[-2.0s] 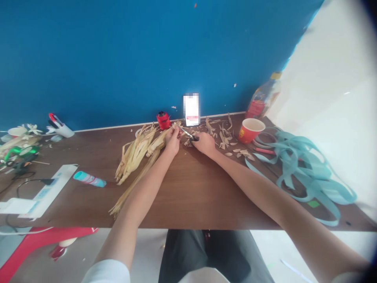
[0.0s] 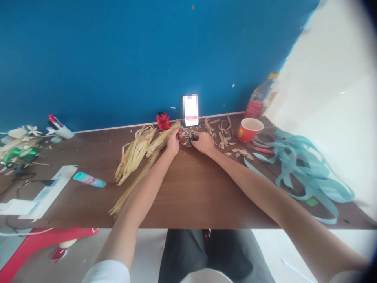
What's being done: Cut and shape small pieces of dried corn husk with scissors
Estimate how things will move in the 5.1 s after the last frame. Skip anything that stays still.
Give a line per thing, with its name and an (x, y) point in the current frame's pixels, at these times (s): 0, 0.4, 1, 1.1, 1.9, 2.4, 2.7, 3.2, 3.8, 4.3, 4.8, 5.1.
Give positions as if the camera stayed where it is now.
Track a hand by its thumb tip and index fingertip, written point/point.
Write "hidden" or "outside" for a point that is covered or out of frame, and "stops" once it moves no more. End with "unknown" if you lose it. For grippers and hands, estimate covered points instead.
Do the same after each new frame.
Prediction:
black-handled scissors: (190, 135) (190, 135) (190, 135) (190, 135) (197, 129) (197, 130) (196, 130) (196, 130) (190, 136) stops
small corn husk piece: (178, 130) (179, 130) (177, 130) (178, 129) (187, 134) (190, 132) (190, 133) (186, 132) (179, 130) stops
left hand: (179, 128)/(179, 130) (181, 128)/(180, 129) (178, 127)/(177, 129) (177, 127)/(178, 128) (189, 134)/(185, 136) (191, 133)/(191, 135) (192, 132)/(191, 134) (188, 130)/(187, 133) (179, 127)/(178, 131) stops
right hand: (192, 141)/(195, 143) (192, 141)/(195, 143) (193, 141)/(195, 143) (193, 140)/(196, 143) (196, 134)/(196, 133) (196, 135)/(196, 135) (196, 135)/(197, 135) (195, 135)/(197, 138) (191, 142)/(195, 143) stops

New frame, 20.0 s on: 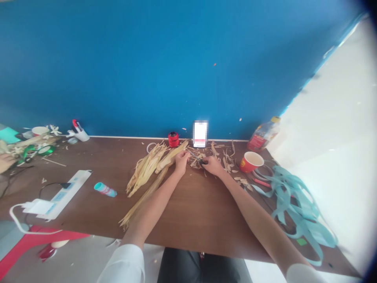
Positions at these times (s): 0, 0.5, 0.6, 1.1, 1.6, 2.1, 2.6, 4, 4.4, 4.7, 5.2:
black-handled scissors: (200, 160) (202, 158) (203, 157) (205, 157) (205, 154) (202, 155) (199, 158) stops
small corn husk piece: (188, 153) (189, 151) (190, 151) (194, 155) (197, 157) (193, 153) (190, 152) stops
left hand: (190, 153)/(189, 155) (190, 150)/(190, 150) (190, 151)/(190, 150) (195, 155)/(195, 154) (200, 158)/(199, 159) (194, 152)/(194, 152) (192, 152)/(191, 153) stops
right hand: (201, 164)/(205, 167) (201, 161)/(205, 165) (201, 161)/(204, 165) (199, 157)/(200, 152) (202, 156)/(201, 154) (201, 159)/(203, 160) (202, 162)/(203, 163) stops

